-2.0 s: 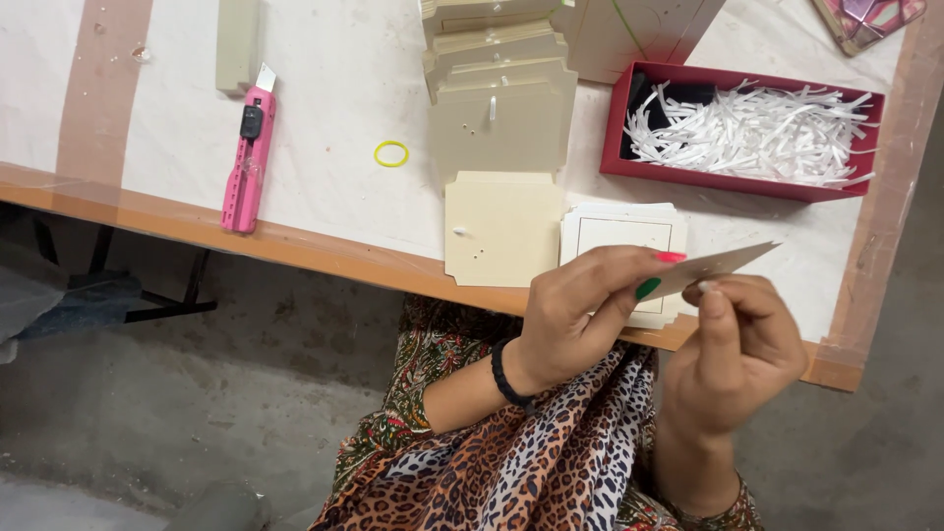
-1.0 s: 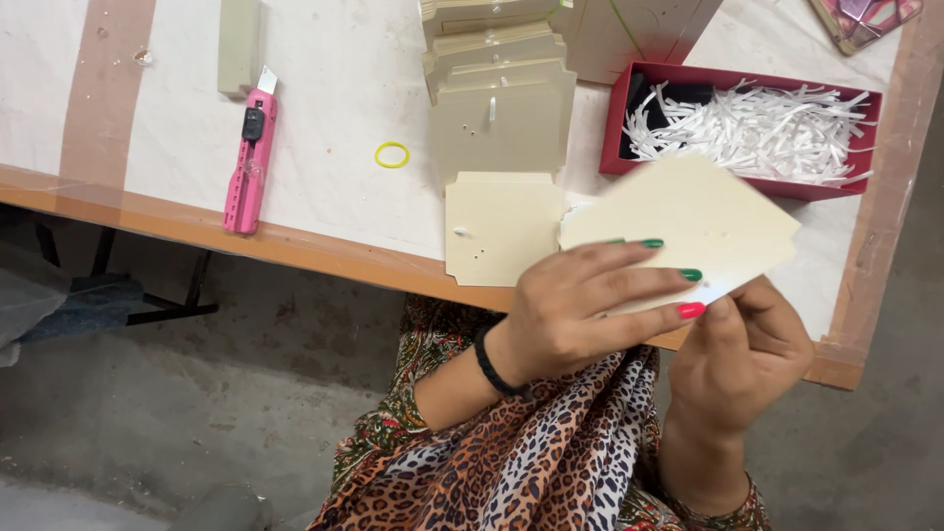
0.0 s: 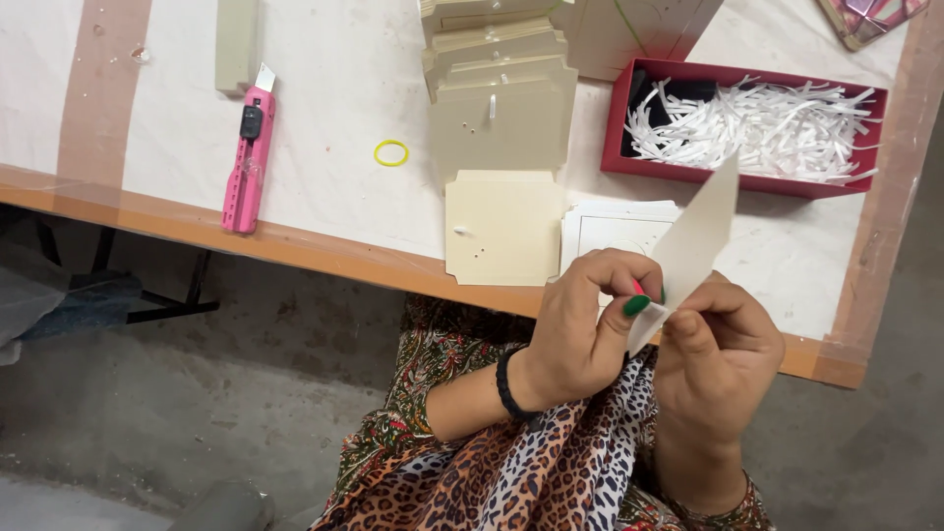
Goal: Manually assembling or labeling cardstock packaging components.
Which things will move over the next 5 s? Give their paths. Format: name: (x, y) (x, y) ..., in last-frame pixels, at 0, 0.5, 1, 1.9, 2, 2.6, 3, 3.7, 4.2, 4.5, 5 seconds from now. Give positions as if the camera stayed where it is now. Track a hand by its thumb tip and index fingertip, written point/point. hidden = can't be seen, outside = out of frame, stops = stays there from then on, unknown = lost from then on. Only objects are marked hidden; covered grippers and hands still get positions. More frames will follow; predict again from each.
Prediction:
cream card with ribbon loop: (687, 248) (664, 232) (612, 262) (524, 210) (521, 209) (528, 175) (536, 174) (507, 143) stops
stack of cream cards with ribbons: (501, 93) (501, 93) (501, 93) (501, 93) (501, 93) (530, 121) (537, 138) (507, 93) stops
short white ribbon piece: hidden hidden hidden hidden hidden hidden hidden hidden hidden (685, 111) (713, 151)
left hand: (644, 298)/(627, 296) (652, 306)/(637, 291) (594, 296)/(584, 259) (481, 154)/(531, 108) (485, 149)/(529, 100) (513, 195)/(440, 130) (502, 191)/(459, 121) (499, 172)/(451, 124) (494, 180)/(478, 141) (501, 196)/(492, 157) (695, 156)/(706, 108)
right hand: (687, 314)/(686, 311) (657, 337)/(674, 309) (725, 270)/(732, 273) (596, 162)/(603, 153) (565, 160)/(572, 152) (557, 171)/(610, 89) (570, 180)/(616, 102) (719, 138)/(719, 129) (673, 110)/(674, 108) (679, 119)/(685, 113) (730, 148)/(727, 147)

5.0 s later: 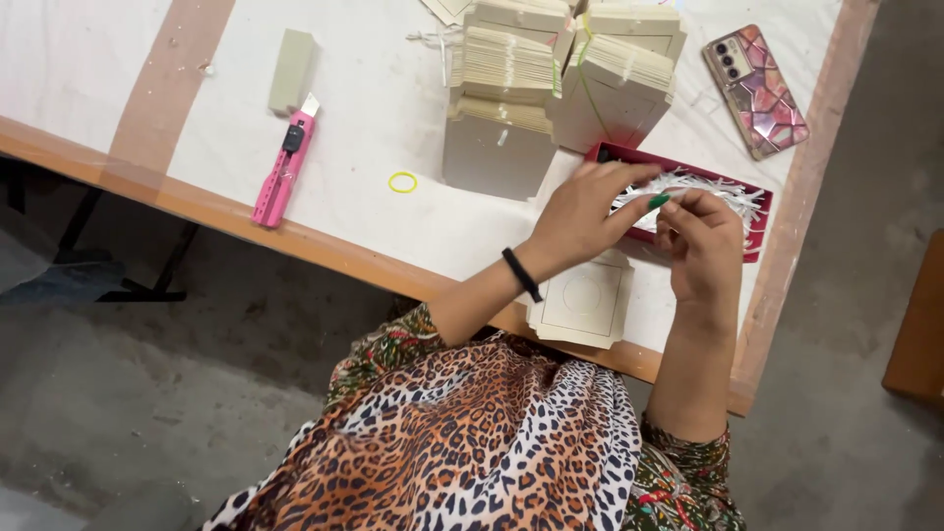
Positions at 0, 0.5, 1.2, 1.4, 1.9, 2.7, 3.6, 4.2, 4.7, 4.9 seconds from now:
short white ribbon piece: (659, 207) (625, 218) (648, 286) (655, 288) (653, 277) hidden hidden hidden hidden hidden
cream card with printed square and circle: (581, 298) (581, 298) (581, 298) (581, 298) (581, 298) (581, 298) (598, 305) (603, 280) (656, 275) (659, 272)
left hand: (645, 202)/(652, 169) (608, 226)/(609, 205) (628, 289)/(643, 270) (650, 311)/(653, 298) (641, 284)/(652, 271) (579, 236)/(580, 201) (587, 286)/(588, 253) (582, 279)/(583, 225) (632, 292)/(643, 271) (629, 287)/(641, 271)
right hand: (671, 205)/(669, 204) (640, 234)/(641, 213) (671, 269)/(659, 270) (667, 281)/(659, 283) (650, 291)/(654, 273) (610, 274)/(611, 267) (646, 282)/(645, 279) (668, 296)/(666, 294) (643, 297)/(646, 295) (641, 291)/(645, 289)

